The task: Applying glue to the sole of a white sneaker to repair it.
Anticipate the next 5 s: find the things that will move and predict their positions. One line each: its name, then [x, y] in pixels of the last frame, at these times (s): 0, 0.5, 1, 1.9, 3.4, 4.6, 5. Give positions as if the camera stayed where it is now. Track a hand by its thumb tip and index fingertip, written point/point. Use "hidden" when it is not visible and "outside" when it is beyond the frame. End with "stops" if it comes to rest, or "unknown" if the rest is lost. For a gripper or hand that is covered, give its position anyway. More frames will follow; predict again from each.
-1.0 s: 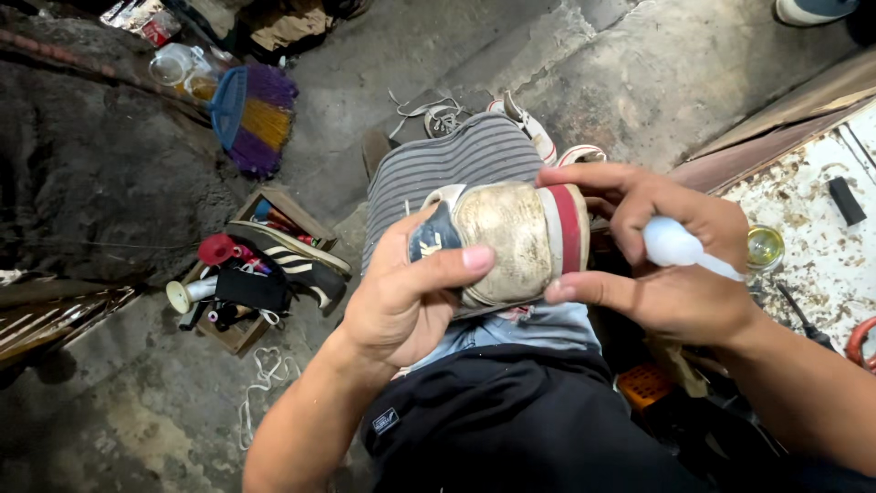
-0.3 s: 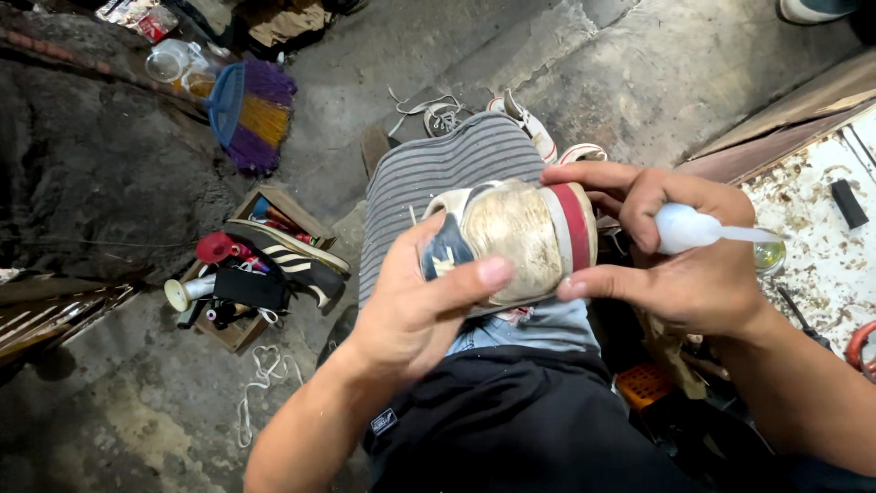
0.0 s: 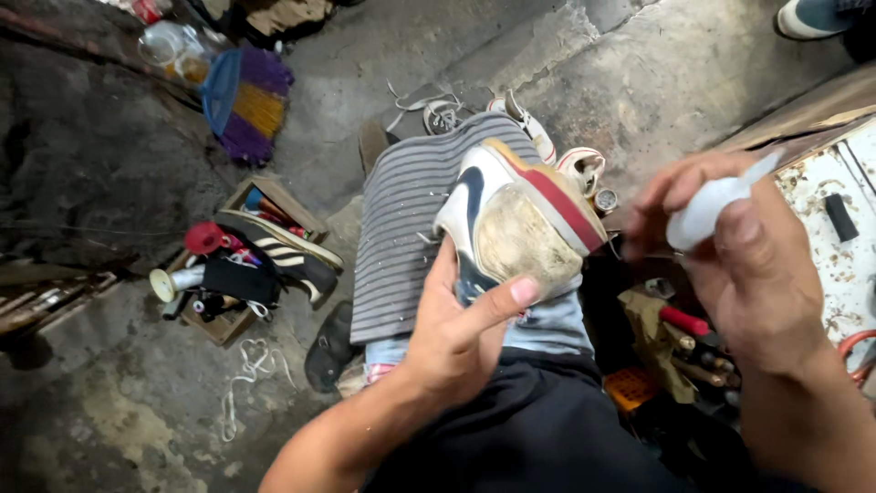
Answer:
white Nike sneaker with red sole stripe: [517, 222] [509, 219] [504, 217] [501, 217] [470, 254] [426, 252] [385, 280]
small white glue bottle with nozzle: [709, 210] [731, 292] [712, 280] [718, 288] [520, 154] [623, 205] [566, 207]
left hand: [530, 287]/[501, 206] [550, 293]/[496, 218] [553, 290]/[500, 216] [549, 289]/[492, 215] [488, 302]/[485, 240] [502, 299]/[414, 228] [467, 343]/[374, 273]
right hand: [710, 219]/[667, 211] [698, 282]/[753, 263] [686, 276]/[718, 260] [702, 288]/[732, 264] [470, 154]/[493, 174] [588, 188]/[596, 202] [556, 204]/[560, 200]

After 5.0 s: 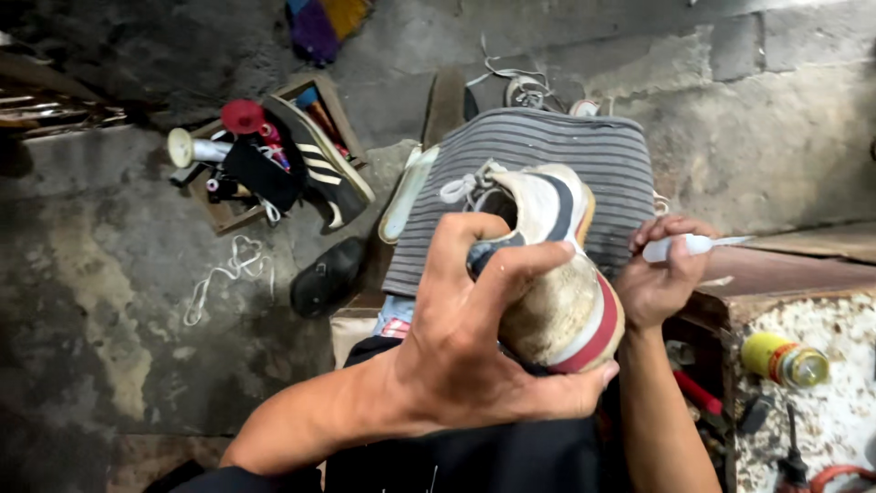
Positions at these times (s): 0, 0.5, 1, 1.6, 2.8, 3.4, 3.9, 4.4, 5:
white Nike sneaker with red sole stripe: [545, 260] [579, 233] [614, 237] [588, 230] [688, 228] [628, 187] [626, 218] [606, 227] [331, 176]
small white glue bottle with nozzle: [680, 246] [691, 298] [757, 406] [766, 408] stops
left hand: [603, 362]/[558, 251] [609, 351]/[573, 244] [608, 331]/[585, 227] [569, 322]/[558, 215] [702, 382]/[715, 278] [556, 332]/[559, 243] [497, 264]/[529, 246] [503, 251]/[526, 198] [330, 183]/[338, 177]
right hand: [676, 240]/[675, 236] [708, 299]/[717, 289] [778, 409]/[795, 410] [784, 410]/[809, 413] [777, 345]/[654, 241] [572, 340]/[681, 226] [720, 287]/[842, 191] [645, 313]/[756, 229] [621, 213]/[644, 186]

